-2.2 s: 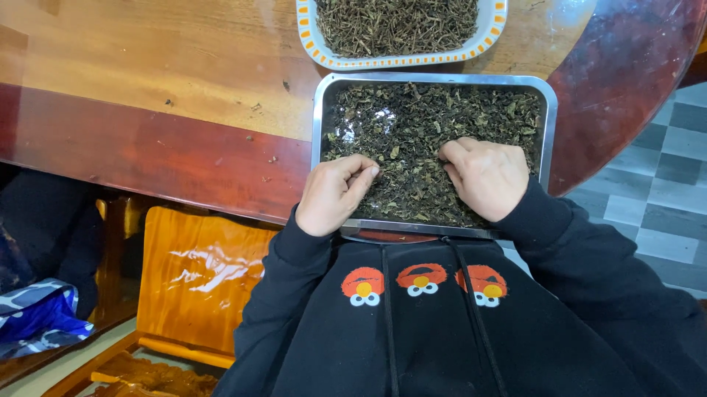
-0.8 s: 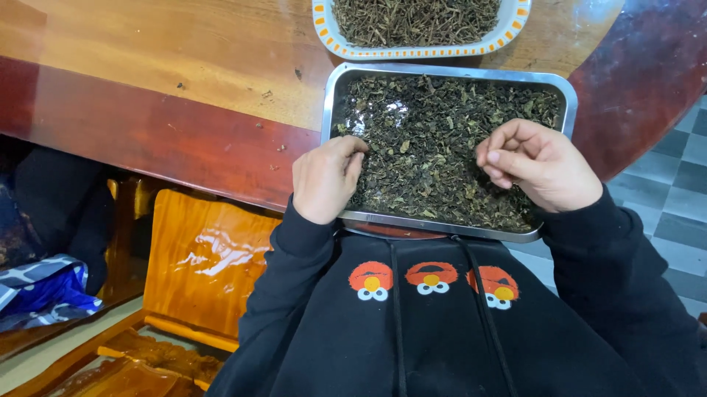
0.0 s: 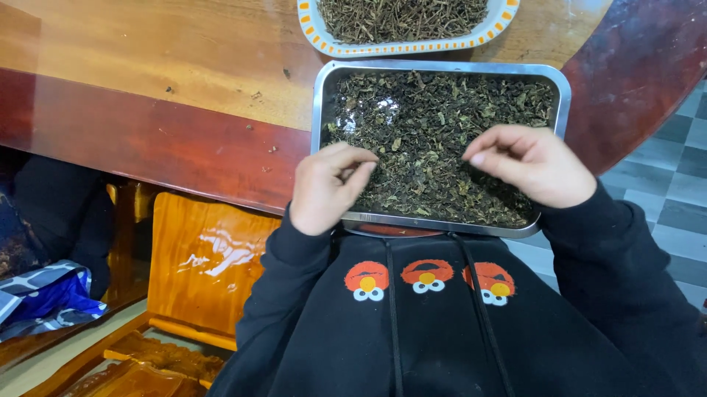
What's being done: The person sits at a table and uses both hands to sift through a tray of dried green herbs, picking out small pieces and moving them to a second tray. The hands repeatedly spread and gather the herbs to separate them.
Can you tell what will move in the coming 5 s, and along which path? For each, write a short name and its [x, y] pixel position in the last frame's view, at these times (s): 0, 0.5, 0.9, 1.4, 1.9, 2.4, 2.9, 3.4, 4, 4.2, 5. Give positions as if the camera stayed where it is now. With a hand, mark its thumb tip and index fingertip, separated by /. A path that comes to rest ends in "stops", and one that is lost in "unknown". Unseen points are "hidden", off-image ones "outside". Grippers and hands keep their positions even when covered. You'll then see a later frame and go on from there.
left hand: [372, 163]/[376, 162] [285, 136]/[292, 138] [334, 154]/[343, 153] [417, 201]/[423, 192] [392, 179]/[401, 166] [402, 194]/[402, 193] [392, 181]/[400, 173] [388, 149]/[391, 168] [384, 146]/[388, 150] [362, 148]/[362, 133] [381, 163]/[390, 161]
right hand: [472, 159]/[464, 158] [447, 176]/[452, 169] [479, 166]/[484, 161] [486, 157]/[490, 159] [508, 150]/[487, 130] [467, 179]/[460, 176] [464, 161]/[470, 156] [492, 152]/[495, 149] [515, 144]/[519, 145] [519, 144]/[522, 143] [501, 151]/[505, 149]

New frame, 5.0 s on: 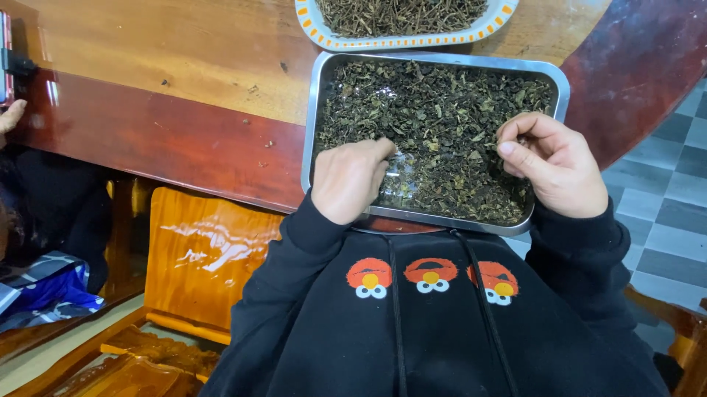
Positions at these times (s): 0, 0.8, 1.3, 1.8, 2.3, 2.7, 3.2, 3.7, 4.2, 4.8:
left hand: [379, 158]/[388, 155] [342, 140]/[341, 142] [324, 134]/[332, 138] [353, 148]/[357, 152] [352, 148]/[354, 155] [357, 143]/[361, 139] [325, 132]/[340, 145] [323, 139]/[338, 147] [365, 152]/[363, 156] [355, 159]/[345, 162]
right hand: [500, 146]/[504, 145] [505, 140]/[506, 140] [517, 139]/[520, 134] [518, 141]/[520, 137] [514, 141]/[518, 135] [427, 144]/[413, 148] [394, 150]/[397, 149] [418, 141]/[412, 145] [476, 138]/[458, 129] [485, 139]/[477, 139]

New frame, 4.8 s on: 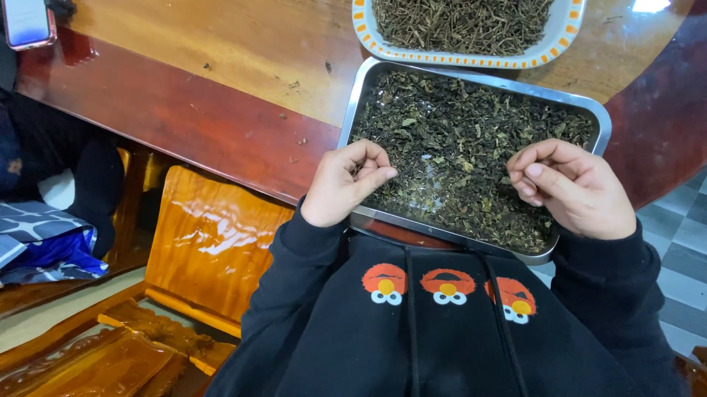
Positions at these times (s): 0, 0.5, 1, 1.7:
left hand: [395, 171]/[384, 172] [391, 183]/[390, 183] [422, 176]/[409, 180] [396, 169]/[392, 174]
right hand: [528, 168]/[519, 168] [528, 177]/[514, 178] [534, 175]/[520, 175] [471, 176]/[468, 176]

